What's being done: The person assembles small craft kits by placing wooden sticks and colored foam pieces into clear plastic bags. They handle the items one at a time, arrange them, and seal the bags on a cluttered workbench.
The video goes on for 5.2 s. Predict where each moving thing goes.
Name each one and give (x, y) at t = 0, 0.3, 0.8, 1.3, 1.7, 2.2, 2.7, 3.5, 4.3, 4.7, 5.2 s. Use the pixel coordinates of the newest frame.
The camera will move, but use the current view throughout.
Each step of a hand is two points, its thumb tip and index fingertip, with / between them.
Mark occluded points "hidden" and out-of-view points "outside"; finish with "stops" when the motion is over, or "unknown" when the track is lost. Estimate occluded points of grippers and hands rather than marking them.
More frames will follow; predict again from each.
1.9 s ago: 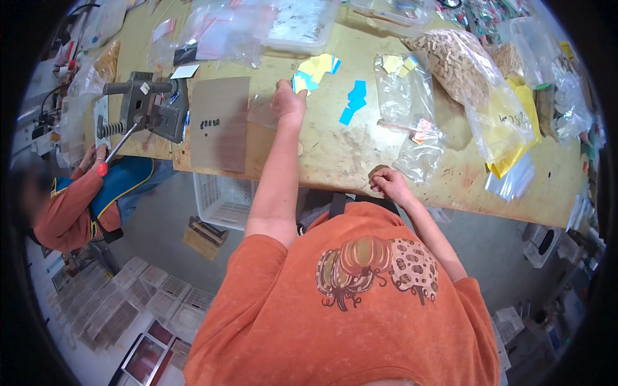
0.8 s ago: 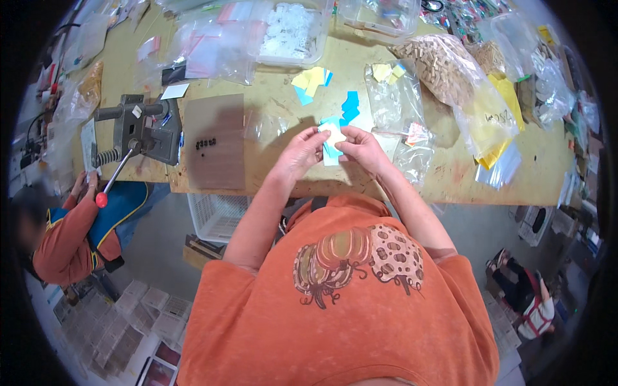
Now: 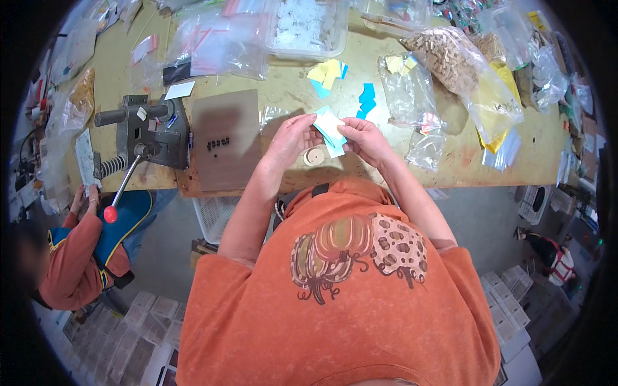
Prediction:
stack of light blue paper slips: (330, 133) (333, 124) (329, 124) (317, 126) (309, 122) (296, 118) (292, 119) (293, 120) (316, 122) (321, 120) (324, 114)
single yellow paper slip: (331, 126) (332, 118) (331, 117) (325, 124) (321, 121) (325, 72) (326, 76) (326, 76) hidden hidden hidden
single light blue paper slip: (320, 89) (320, 89) (320, 89) (320, 89) (320, 89) (320, 89) (316, 85) (319, 105) (319, 112) hidden hidden
left hand: (314, 115)/(323, 119) (331, 129)/(328, 109) (327, 128)/(326, 112) (320, 123)/(318, 119) (313, 119)/(309, 116) (297, 112)/(296, 108) (294, 112)/(293, 109) (295, 114)/(294, 109) (311, 114)/(319, 111) (317, 119)/(321, 110) (310, 123)/(307, 113)
right hand: (341, 127)/(335, 126) (342, 120)/(337, 119) (339, 119)/(336, 121) (325, 127)/(321, 118) (322, 124)/(315, 120) (330, 79)/(330, 78) (317, 108)/(320, 96) (324, 105)/(317, 94) (322, 126)/(322, 98) (325, 127)/(327, 121) (328, 116)/(330, 112)

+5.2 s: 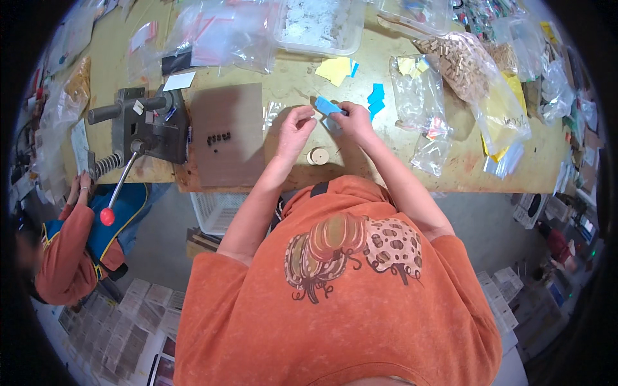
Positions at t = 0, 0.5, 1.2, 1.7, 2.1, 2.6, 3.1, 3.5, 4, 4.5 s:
stack of light blue paper slips: (329, 112) (328, 110) (326, 108) (335, 113) (340, 111) (339, 114) (339, 128) (363, 161) (412, 175) (492, 173)
left hand: (315, 121)/(312, 110) (314, 112)/(312, 110) (315, 120)/(311, 96) (329, 130)/(327, 101) (336, 130)/(330, 100) (316, 129)/(313, 112) (261, 112)/(252, 114) (294, 105)/(292, 103) (490, 71)/(488, 67) (518, 55)/(518, 53)
right hand: (334, 114)/(336, 110) (338, 112)/(331, 110) (338, 115)/(338, 108) (340, 116)/(339, 106) (346, 116)/(341, 106) (347, 118)/(344, 109) (344, 134)/(340, 129) (364, 166)/(360, 160) (413, 176)/(408, 172) (493, 174)/(490, 165)

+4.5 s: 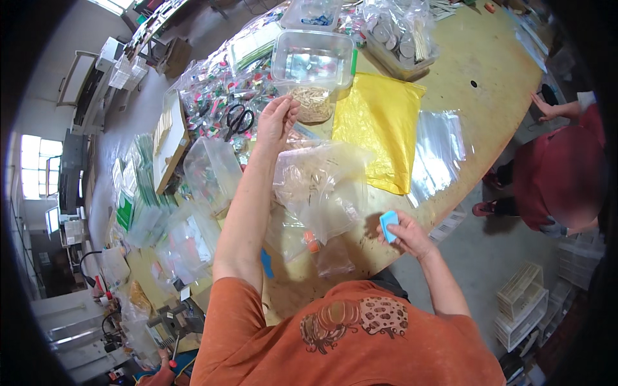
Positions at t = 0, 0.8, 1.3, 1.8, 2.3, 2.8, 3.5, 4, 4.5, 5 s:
stack of light blue paper slips: (389, 226) (372, 179) (373, 185) (372, 184) (377, 187) (336, 262) (295, 307) (278, 309) (274, 313) (282, 315)
left hand: (287, 101)/(291, 94) (290, 92)/(291, 96) (288, 93)/(293, 98) (288, 90)/(293, 98) (278, 96)/(281, 95) (342, 270)/(323, 231) (301, 313)/(279, 294) (277, 314)/(270, 303) (267, 315)/(266, 311) (275, 316)/(274, 313)
right hand: (388, 228)/(381, 220) (370, 180)/(365, 175) (372, 183)/(367, 181) (370, 182)/(366, 178) (374, 188)/(367, 184) (329, 255)/(321, 242) (292, 300)/(292, 299) (280, 306)/(279, 303) (278, 311)/(277, 309) (284, 315)/(284, 313)

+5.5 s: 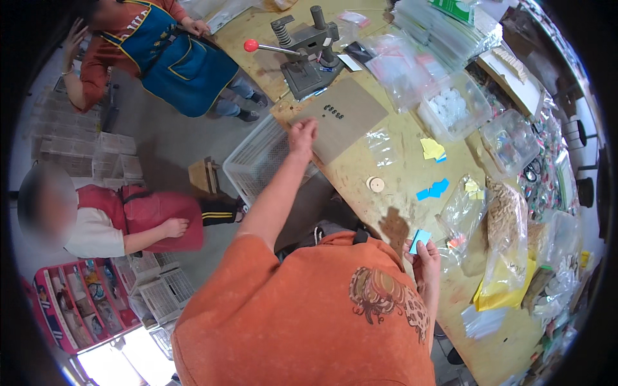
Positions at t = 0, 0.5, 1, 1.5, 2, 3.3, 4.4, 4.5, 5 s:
stack of light blue paper slips: (420, 241) (385, 201) (368, 164) (385, 210) (407, 220) (372, 215) (384, 219) (386, 219) (397, 235)
thin rubber band: hidden hidden (351, 151) (380, 195) (393, 212) (367, 212) (384, 214) (383, 214) (391, 234)
left hand: (311, 121)/(309, 121) (284, 109)/(281, 109) (348, 146)/(348, 143) (374, 197)/(379, 195) (377, 196)/(371, 203) (388, 214)/(369, 212) (380, 214)/(382, 211) (378, 215)/(381, 211) (389, 214)/(388, 214)
right hand: (420, 241)/(416, 236) (394, 212)/(392, 206) (371, 176)/(365, 168) (385, 212)/(383, 202) (406, 223)/(400, 214) (365, 216)/(363, 209) (389, 214)/(384, 209) (386, 215)/(379, 209) (395, 229)/(388, 230)

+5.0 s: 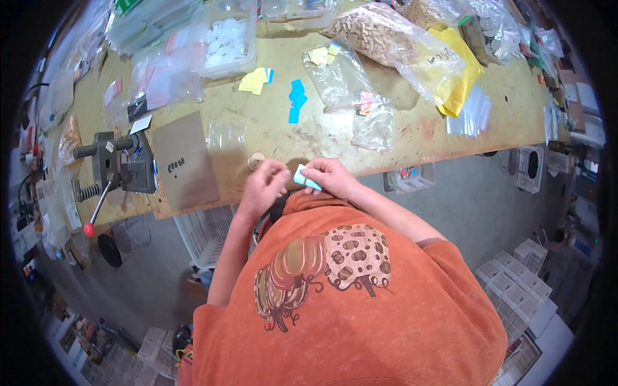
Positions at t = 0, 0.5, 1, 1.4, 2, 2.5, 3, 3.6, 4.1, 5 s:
stack of light blue paper slips: (307, 178) (338, 167) (359, 156) (347, 146) (330, 132) stops
clear zip bag: (336, 75) (336, 75) (336, 75) (346, 83) (348, 105) (344, 113) (347, 115) (352, 109) (320, 70) (322, 68)
bunch of pale yellow paper slips: (320, 56) (320, 56) (320, 56) (322, 70) (322, 97) (322, 105) (328, 104) (338, 101) (363, 101) (315, 136)
thin rubber band: (305, 180) (337, 168) (359, 156) (351, 149) (339, 139) (329, 131) stops
left hand: (284, 172)/(284, 172) (328, 155)/(323, 160) (343, 122)/(336, 118) (346, 113)/(347, 107) (361, 139)/(361, 130) (317, 108)/(310, 104) (319, 106)/(318, 102) (318, 97)/(318, 98) (279, 59)/(275, 53) (299, 128)/(313, 123)
right hand: (303, 172)/(302, 178) (338, 160)/(338, 167) (356, 153)/(351, 159) (342, 140)/(340, 138) (346, 107)/(336, 103) (341, 108)/(335, 106) (337, 109)/(333, 107) (341, 108)/(338, 104) (367, 106)/(363, 103) (331, 131)/(322, 135)

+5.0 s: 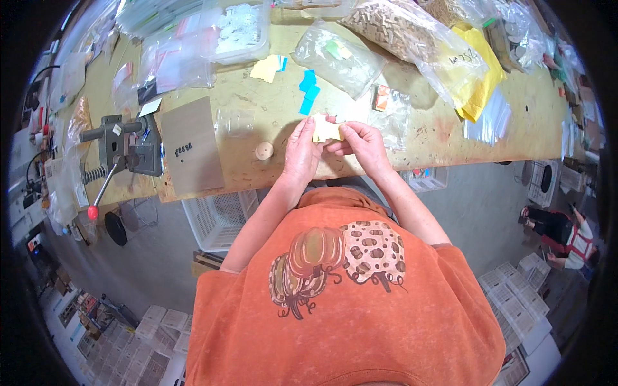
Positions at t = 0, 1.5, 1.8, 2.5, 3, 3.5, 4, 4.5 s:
bunch of pale yellow paper slips: (326, 129) (297, 134) (306, 141) (357, 140) (361, 136) (362, 138) (360, 141) (368, 146)
bright blue paper slips: (309, 91) (309, 91) (309, 91) (308, 84) (307, 91) (312, 82) (293, 90) (309, 106)
left hand: (310, 119)/(324, 116) (299, 135)/(306, 122) (302, 136)/(313, 129) (312, 92)/(300, 82) (308, 85)/(296, 81) (314, 83)/(302, 74) (296, 80)/(286, 77) (311, 111)/(301, 104)
right hand: (342, 125)/(334, 129) (311, 140)/(312, 139) (318, 137)/(312, 137) (359, 140)/(351, 138) (362, 136)/(354, 135) (362, 139)/(353, 136) (361, 141)/(353, 136) (369, 147)/(361, 146)

